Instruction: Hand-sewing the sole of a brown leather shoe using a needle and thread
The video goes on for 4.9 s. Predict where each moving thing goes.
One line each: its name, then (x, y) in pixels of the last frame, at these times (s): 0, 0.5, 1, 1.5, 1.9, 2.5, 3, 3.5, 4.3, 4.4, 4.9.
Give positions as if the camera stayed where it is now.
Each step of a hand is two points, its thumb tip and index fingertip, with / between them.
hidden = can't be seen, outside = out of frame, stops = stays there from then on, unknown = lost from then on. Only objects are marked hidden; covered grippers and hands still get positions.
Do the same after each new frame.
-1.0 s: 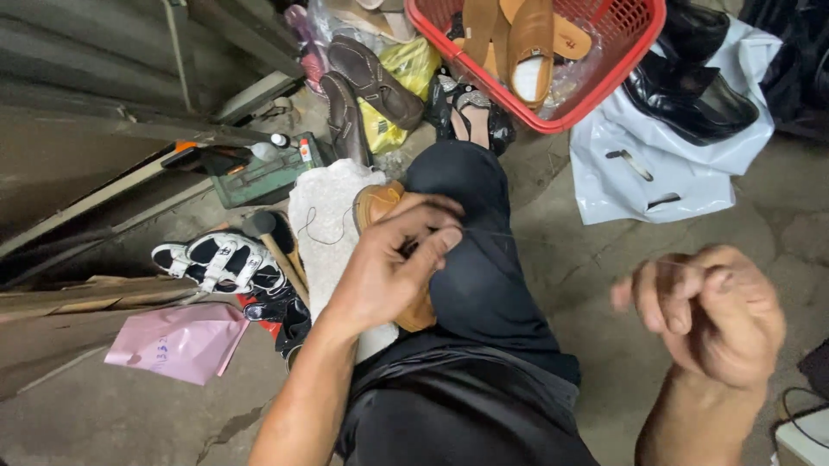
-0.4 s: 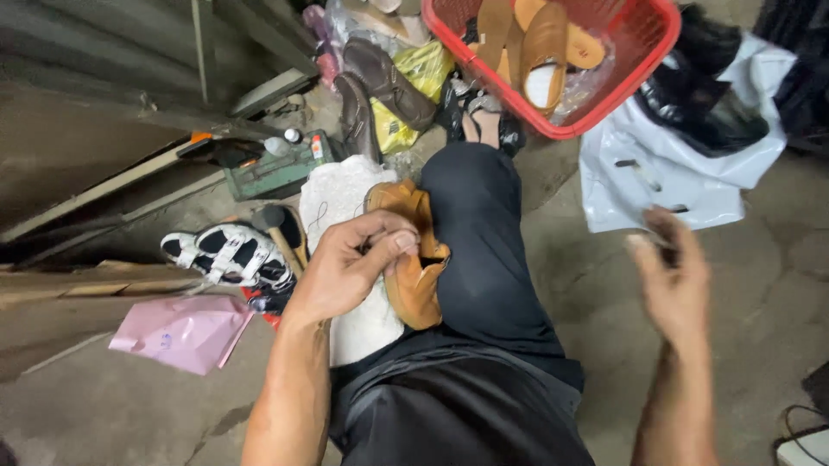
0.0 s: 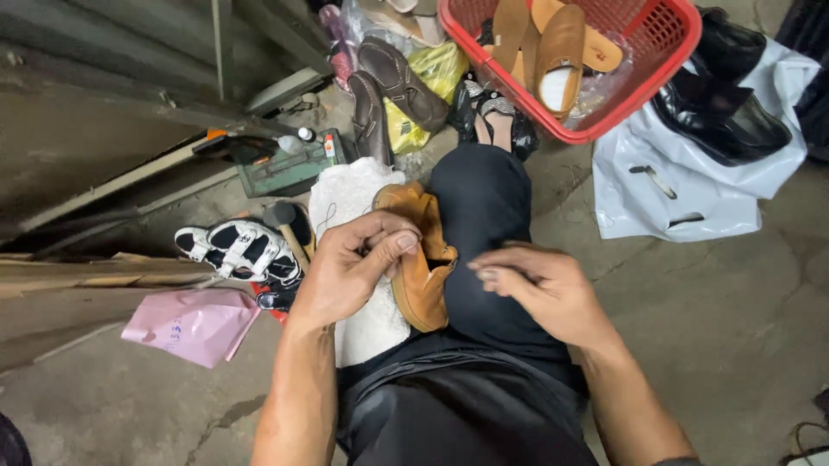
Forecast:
tan leather shoe: (417, 259) (417, 259) (417, 259) (417, 259) (417, 259) (417, 259) (403, 245) (394, 243) (411, 246) stops
wooden-handled sewing awl: hidden hidden hidden hidden hidden (410, 291) (331, 259) (327, 238) (343, 218) (342, 216) (317, 227)
left hand: (410, 237)/(420, 238) (460, 291)/(461, 232) (348, 238)/(355, 245) (463, 278)/(471, 276) (429, 269)/(434, 271) (456, 275)/(455, 260) (342, 272)/(345, 240) (325, 252)/(342, 240) (318, 244)/(377, 236) (330, 247)/(363, 253) (459, 293)/(475, 228)
right hand: (488, 272)/(472, 264) (501, 281)/(485, 278) (493, 278)/(475, 247) (511, 266)/(499, 276) (486, 281)/(479, 228) (563, 293)/(563, 291) (439, 228)/(428, 226) (389, 225)/(385, 214) (401, 236)/(399, 225) (401, 236)/(399, 229) (478, 302)/(465, 305)

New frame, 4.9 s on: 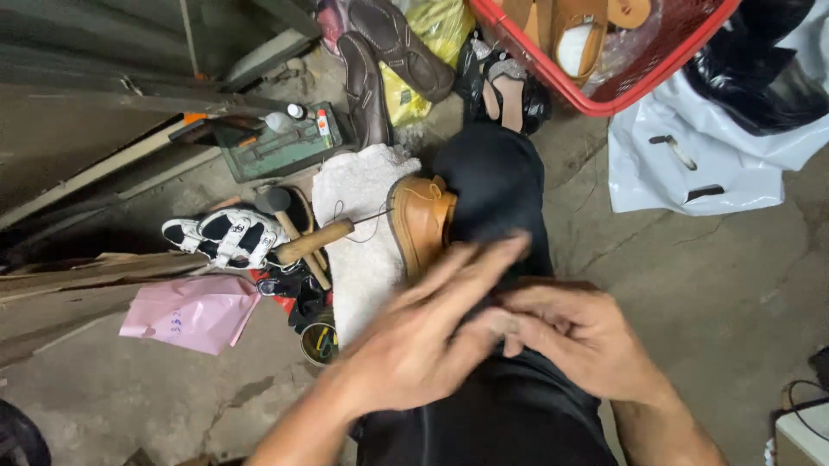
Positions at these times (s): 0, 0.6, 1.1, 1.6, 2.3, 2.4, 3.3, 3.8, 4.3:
tan leather shoe: (422, 236) (422, 236) (422, 236) (422, 236) (418, 256) (418, 255) (427, 254) (429, 257) (440, 257)
wooden-handled sewing awl: (324, 237) (324, 237) (324, 237) (324, 237) (342, 219) (341, 219) (361, 229) (300, 229) (315, 240)
thin dark sewing thread: hidden (515, 283) (484, 290) (502, 303) hidden hidden hidden (364, 212) (374, 225)
left hand: (500, 323)/(514, 244) (473, 295)/(491, 286) (473, 302)/(483, 291) (491, 294)/(504, 295) (346, 229)/(352, 245) (342, 226)/(350, 241) (379, 225)/(370, 239) (361, 226)/(304, 235) (373, 246)/(317, 257)
right hand: (515, 322)/(498, 321) (565, 293)/(555, 321) (497, 316)/(485, 279) (522, 314)/(503, 318) (428, 222)/(423, 245) (426, 224)/(414, 239) (448, 226)/(440, 242) (444, 225)/(440, 242) (491, 254)/(472, 234)

